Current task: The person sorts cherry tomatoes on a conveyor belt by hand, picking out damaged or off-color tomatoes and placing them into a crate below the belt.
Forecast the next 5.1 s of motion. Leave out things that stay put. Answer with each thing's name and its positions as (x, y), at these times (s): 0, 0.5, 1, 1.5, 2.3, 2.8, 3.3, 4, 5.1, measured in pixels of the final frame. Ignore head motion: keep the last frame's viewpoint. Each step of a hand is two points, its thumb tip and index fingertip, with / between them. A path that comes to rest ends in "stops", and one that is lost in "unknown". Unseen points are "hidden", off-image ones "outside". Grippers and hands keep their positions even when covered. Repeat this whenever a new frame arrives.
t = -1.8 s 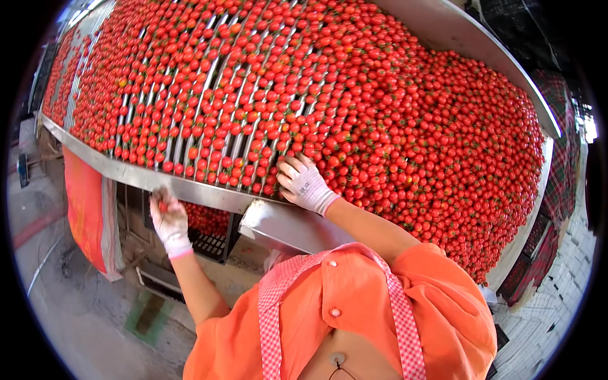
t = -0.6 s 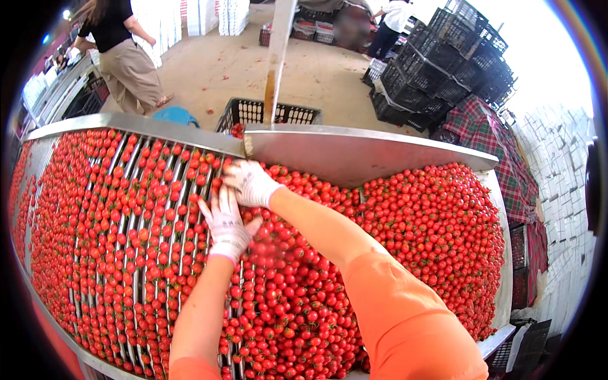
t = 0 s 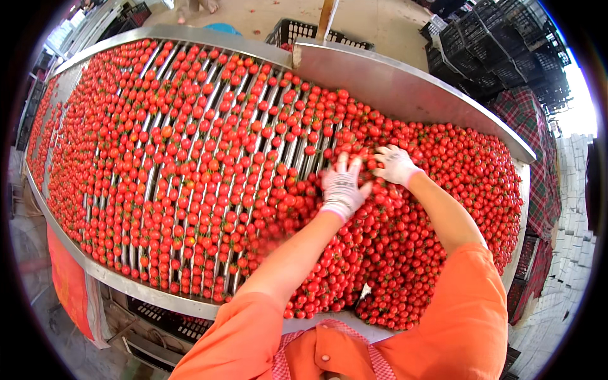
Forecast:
small handful of red cherry tomatoes: hidden hidden hidden hidden hidden (266, 180) (281, 207) (302, 246) hidden
left hand: (368, 184)/(356, 157) (344, 239)/(345, 229) (349, 234)/(344, 216) (249, 139)/(253, 126) (251, 145)/(246, 132) (252, 173)/(261, 172) (249, 131)/(242, 128) (292, 229)/(304, 226) (279, 295)/(267, 266)
right hand: (375, 170)/(376, 155) (336, 197)/(332, 175) (349, 230)/(346, 214) (333, 121)/(331, 104) (352, 141)/(356, 128) (339, 144)/(348, 133) (340, 185)/(343, 181) (307, 251)/(305, 234) (340, 246)/(343, 239)

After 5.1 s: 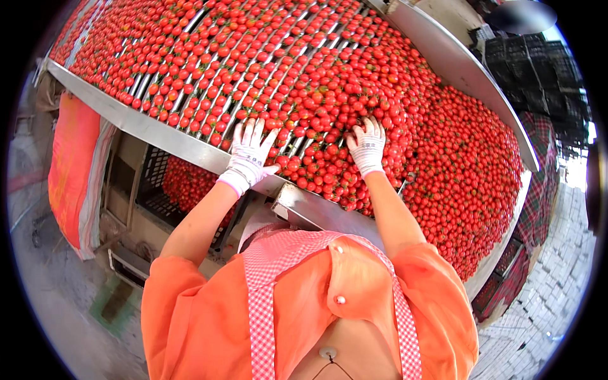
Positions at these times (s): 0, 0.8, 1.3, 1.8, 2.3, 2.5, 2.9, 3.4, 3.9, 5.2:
small handful of red cherry tomatoes: hidden hidden hidden hidden hidden hidden hidden (270, 149) (213, 196) hidden
left hand: (277, 168)/(275, 128) (332, 162)/(345, 139) (303, 133)/(296, 102) (334, 179)/(344, 153) (334, 147)/(338, 143) (307, 142)/(305, 137) (268, 148)/(264, 139) (269, 150)/(273, 142) (207, 192)/(210, 187) (332, 154)/(325, 139)
right hand: (351, 135)/(356, 128) (334, 197)/(340, 177) (365, 164)/(369, 156) (357, 135)/(365, 129) (359, 139)/(366, 131) (357, 136)/(365, 132) (352, 143)/(360, 131) (352, 151)/(355, 142) (328, 85)/(334, 69) (396, 162)/(403, 149)

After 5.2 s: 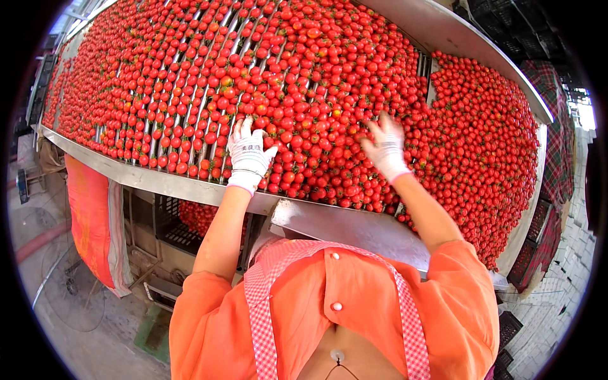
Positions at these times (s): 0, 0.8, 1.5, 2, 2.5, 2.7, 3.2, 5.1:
red cherry tomato: hidden hidden hidden hidden (197, 182) (196, 232) hidden hidden
left hand: (275, 149)/(262, 135) (178, 220)/(158, 227) (302, 100)/(299, 88) (307, 104)/(302, 92) (190, 187)/(193, 173) (190, 231)/(191, 229) (303, 180)/(285, 145) (419, 117)/(412, 98)
right hand: (364, 140)/(368, 122) (376, 153)/(382, 141) (301, 193)/(301, 179) (388, 177)/(397, 163) (252, 99)/(248, 72) (222, 115)/(208, 89) (315, 152)/(312, 141) (413, 98)/(410, 84)

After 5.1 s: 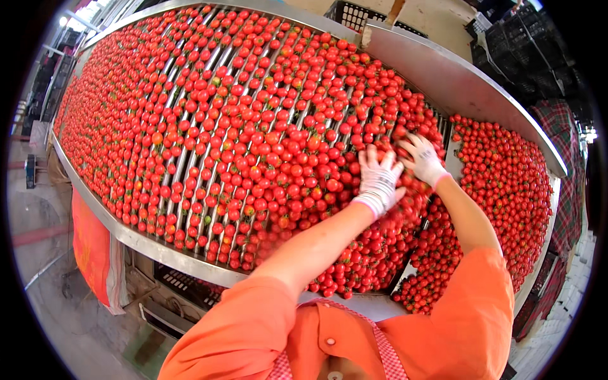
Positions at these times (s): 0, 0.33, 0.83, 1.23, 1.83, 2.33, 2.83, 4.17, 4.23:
left hand: (404, 189)/(399, 163) (382, 191)/(389, 179) (289, 158)/(284, 144) (397, 227)/(397, 216) (319, 119)/(331, 103) (264, 102)/(270, 101) (339, 157)/(343, 148) (335, 144)/(332, 134) (333, 135)/(329, 127)
right hand: (405, 160)/(402, 143) (410, 177)/(411, 161) (298, 191)/(294, 169) (404, 214)/(404, 199) (337, 63)/(337, 39) (380, 104)/(383, 92) (445, 180)/(451, 167) (417, 221)/(424, 211) (426, 218)/(433, 210)

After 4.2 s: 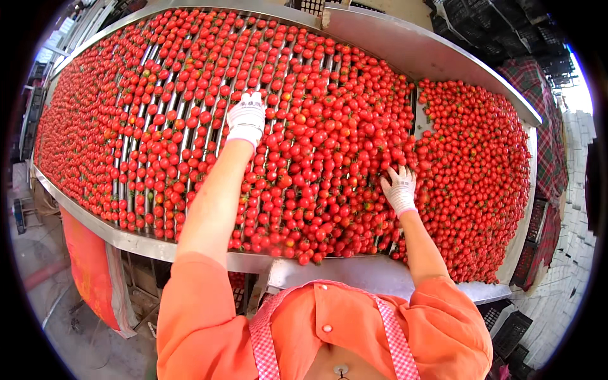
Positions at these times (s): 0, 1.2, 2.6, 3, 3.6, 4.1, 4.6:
left hand: (262, 104)/(258, 98) (284, 183)/(287, 174) (299, 186)/(274, 153) (363, 208)/(356, 178) (350, 208)/(348, 193) (369, 210)/(371, 195) (340, 125)/(339, 108)
right hand: (383, 176)/(389, 166) (305, 189)/(301, 165) (292, 136)/(288, 112) (343, 154)/(342, 145) (381, 184)/(385, 171) (386, 198)/(384, 189) (313, 117)/(307, 93)

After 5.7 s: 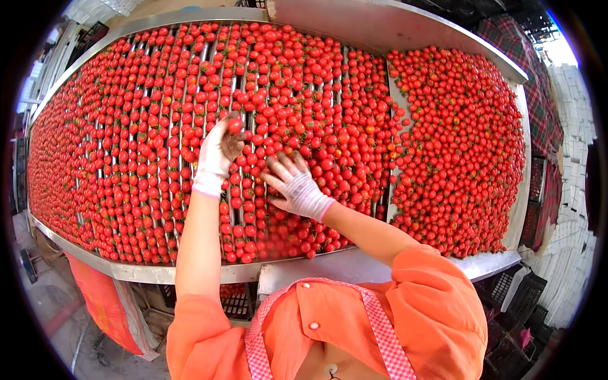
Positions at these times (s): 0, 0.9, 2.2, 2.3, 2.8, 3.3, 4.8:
small handful of red cherry tomatoes: (235, 126) hidden (281, 233) (244, 263) (214, 297) hidden hidden
left hand: (227, 119)/(238, 115) (258, 166)/(261, 158) (270, 217)/(279, 215) (236, 249)/(242, 249) (203, 296)/(207, 292) (196, 300)/(196, 310) (314, 193)/(307, 177)
right hand: (280, 192)/(273, 166) (303, 110)/(302, 98) (299, 229)/(292, 211) (286, 256)/(273, 241) (326, 225)/(320, 214) (379, 199)/(379, 188) (359, 121)/(359, 108)

